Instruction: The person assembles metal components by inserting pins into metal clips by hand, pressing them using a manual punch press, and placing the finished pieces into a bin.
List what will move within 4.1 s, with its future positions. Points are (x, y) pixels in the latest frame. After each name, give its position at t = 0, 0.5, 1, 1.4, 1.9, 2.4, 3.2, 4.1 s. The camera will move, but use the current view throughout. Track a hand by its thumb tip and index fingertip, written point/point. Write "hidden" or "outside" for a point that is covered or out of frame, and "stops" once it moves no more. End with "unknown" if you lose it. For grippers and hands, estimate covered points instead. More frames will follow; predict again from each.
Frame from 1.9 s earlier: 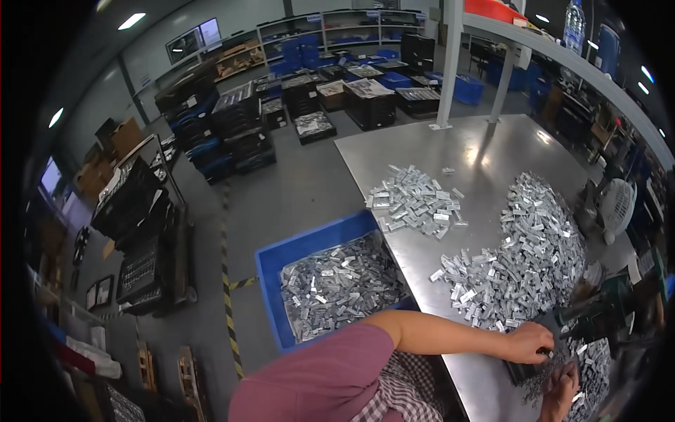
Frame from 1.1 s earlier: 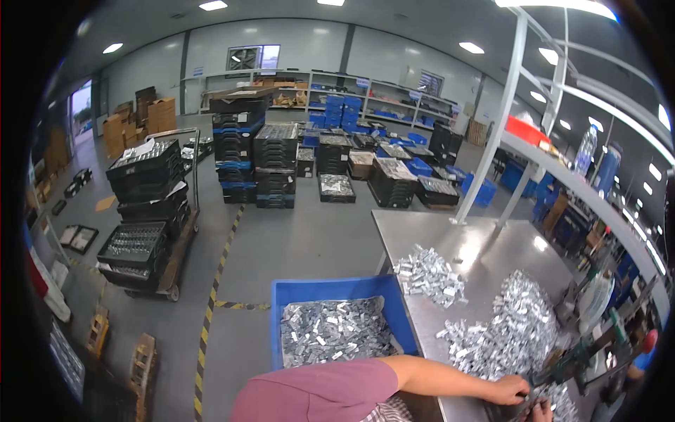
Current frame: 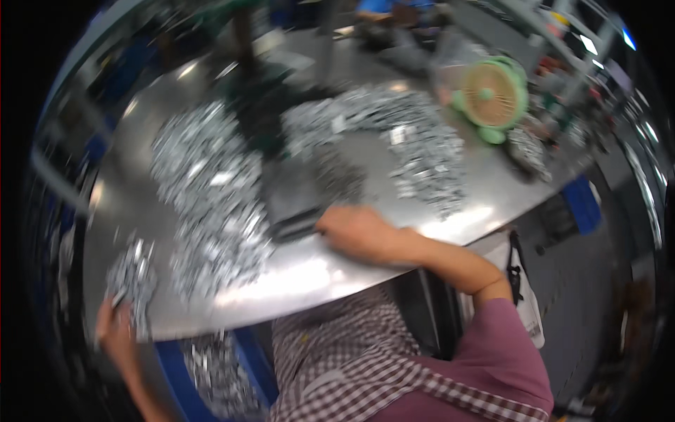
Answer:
small silver metal clip: hidden (293, 196) (287, 193) (288, 192) (280, 180) (264, 181) (279, 205) (294, 199)
left hand: (122, 299)/(115, 287) (292, 206)/(287, 197) (292, 202)/(286, 193) (289, 201)/(284, 191) (281, 190)/(273, 182) (264, 179)/(253, 159) (285, 212)/(280, 204) (298, 208)/(291, 195)
right hand: (331, 234)/(328, 228) (302, 191)/(300, 188) (297, 189)/(296, 180) (295, 188)/(293, 177) (343, 111)/(344, 80) (370, 81)/(372, 60) (311, 182)/(316, 173) (299, 191)/(297, 181)

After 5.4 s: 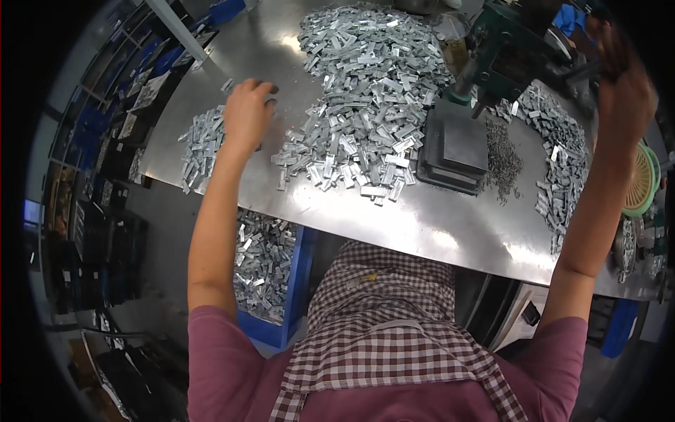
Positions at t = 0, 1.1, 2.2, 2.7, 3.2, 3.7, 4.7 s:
small silver metal clip: hidden (409, 135) (452, 171) (463, 148) (469, 145) (463, 133) (452, 141)
left hand: (280, 102)/(281, 93) (413, 145)/(410, 139) (455, 168)/(458, 164) (459, 156)/(460, 146) (467, 157)/(466, 143) (461, 145)/(458, 133) (459, 156)/(459, 133)

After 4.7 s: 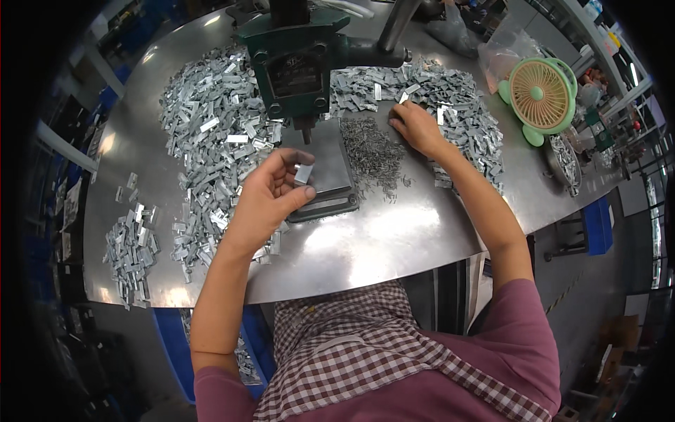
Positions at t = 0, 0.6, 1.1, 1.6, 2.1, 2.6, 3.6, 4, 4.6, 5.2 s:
steel press lever with red knob: (399, 21) (399, 21) (399, 21) outside (439, 5) outside stops
small silver metal clip: (303, 173) (325, 164) (322, 159) (308, 142) (230, 155) hidden hidden hidden hidden hidden
small silver metal clip: hidden hidden hidden hidden hidden hidden (298, 246) (328, 237) (338, 206) (345, 199)
flat silver metal plate: hidden hidden hidden hidden hidden hidden hidden hidden (425, 191) (351, 209)
left hand: (314, 186)/(310, 159) (325, 174)/(316, 160) (327, 172)/(319, 159) (320, 152)/(305, 145) (227, 167)/(222, 155) (181, 183)/(180, 172) (294, 249)/(299, 245) (314, 246)/(322, 233) (344, 216)/(346, 190) (345, 215)/(348, 186)
right hand: (392, 122)/(394, 114) (337, 157)/(335, 139) (337, 165)/(325, 149) outside outside (432, 57)/(429, 47) (405, 127)/(404, 118) (428, 126)/(423, 118) (430, 198)/(426, 183) (361, 212)/(359, 192)

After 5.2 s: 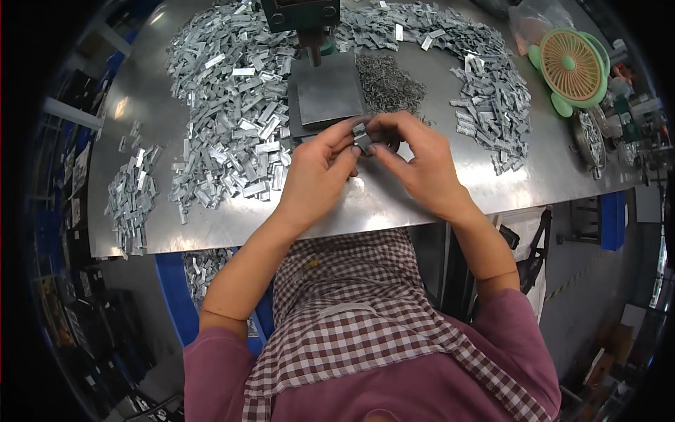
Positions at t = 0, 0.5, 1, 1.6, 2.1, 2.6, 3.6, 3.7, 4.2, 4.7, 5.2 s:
small silver metal clip: (360, 133) (331, 112) (337, 89) (348, 93) (336, 84) (325, 72) (343, 97) (337, 100) (344, 95) (326, 80) (331, 74)
flat silver metal plate: (366, 145) (337, 121) hidden hidden hidden hidden hidden hidden hidden hidden hidden
left hand: (358, 152)/(365, 121) (339, 122)/(345, 109) (336, 99)/(336, 88) (347, 105)/(342, 94) (337, 95)/(332, 79) (325, 81)/(314, 66) (345, 108)/(341, 97) (347, 112)/(338, 101) (348, 107)/(335, 97) (335, 87)/(323, 80) (339, 83)/(321, 78)
right hand: (377, 149)/(376, 126) (424, 92)/(427, 76) (412, 93)/(409, 89) (363, 89)/(366, 81) (370, 105)/(354, 83) unknown

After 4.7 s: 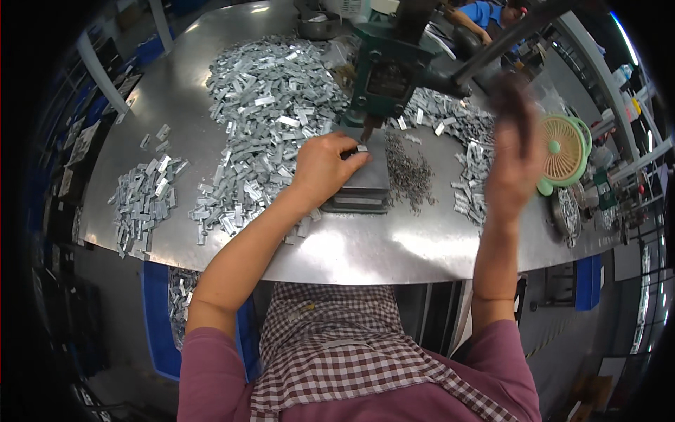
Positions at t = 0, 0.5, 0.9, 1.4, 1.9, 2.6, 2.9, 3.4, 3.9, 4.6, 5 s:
steel press lever with red knob: (517, 34) (505, 54) (522, 131) (499, 59) (471, 70) stops
small silver metal clip: (361, 149) (366, 144) (360, 145) (239, 136) hidden hidden hidden hidden hidden hidden hidden
small silver metal clip: hidden hidden hidden hidden hidden hidden (300, 190) (374, 221) (380, 218) (381, 209) (362, 178)
flat silver metal plate: hidden hidden hidden hidden hidden hidden (435, 216) (408, 225) (393, 230) (391, 220) (366, 187)
left hand: (368, 157)/(357, 148) (372, 155)/(356, 146) (368, 157)/(354, 149) (238, 149)/(236, 135) (229, 128)/(224, 128) (200, 128)/(205, 125) (298, 192)/(301, 180) (374, 232)/(382, 208) (378, 227)/(379, 211) (383, 219)/(383, 207) (368, 188)/(368, 180)
right hand: (501, 118)/(511, 79) (561, 8)/(534, 4) (530, 100)/(503, 93) (551, 26)/(532, 8) (469, 99)/(465, 94) (445, 156)/(443, 148) (443, 220)/(440, 212) (416, 231)/(416, 217) (394, 229)/(404, 210) (389, 230)/(400, 212) (441, 176)/(442, 166)

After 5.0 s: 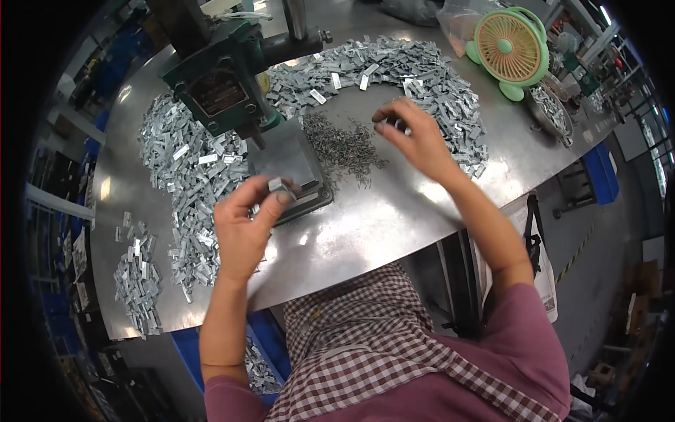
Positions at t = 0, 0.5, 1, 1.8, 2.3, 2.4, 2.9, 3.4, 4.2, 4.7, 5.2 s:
steel press lever with red knob: (295, 16) (295, 16) (295, 16) outside (338, 1) (338, 1) (338, 1) (338, 1) (338, 1) (338, 1) outside
small silver metal clip: (278, 187) (285, 164) (288, 165) (275, 142) (276, 167) (271, 173) (284, 165) (286, 167) (277, 176) (279, 152) (278, 152)
left hand: (288, 195)/(288, 184) (286, 174)/(280, 165) (294, 176)/(285, 165) (278, 153)/(269, 144) (274, 174)/(266, 153) (279, 184)/(270, 157) (289, 176)/(279, 164) (292, 177)/(282, 164) (282, 185)/(275, 173) (282, 164)/(271, 157) (284, 162)/(272, 156)
right hand: (375, 136)/(373, 124) (359, 123)/(361, 115) (299, 161)/(294, 144) unknown

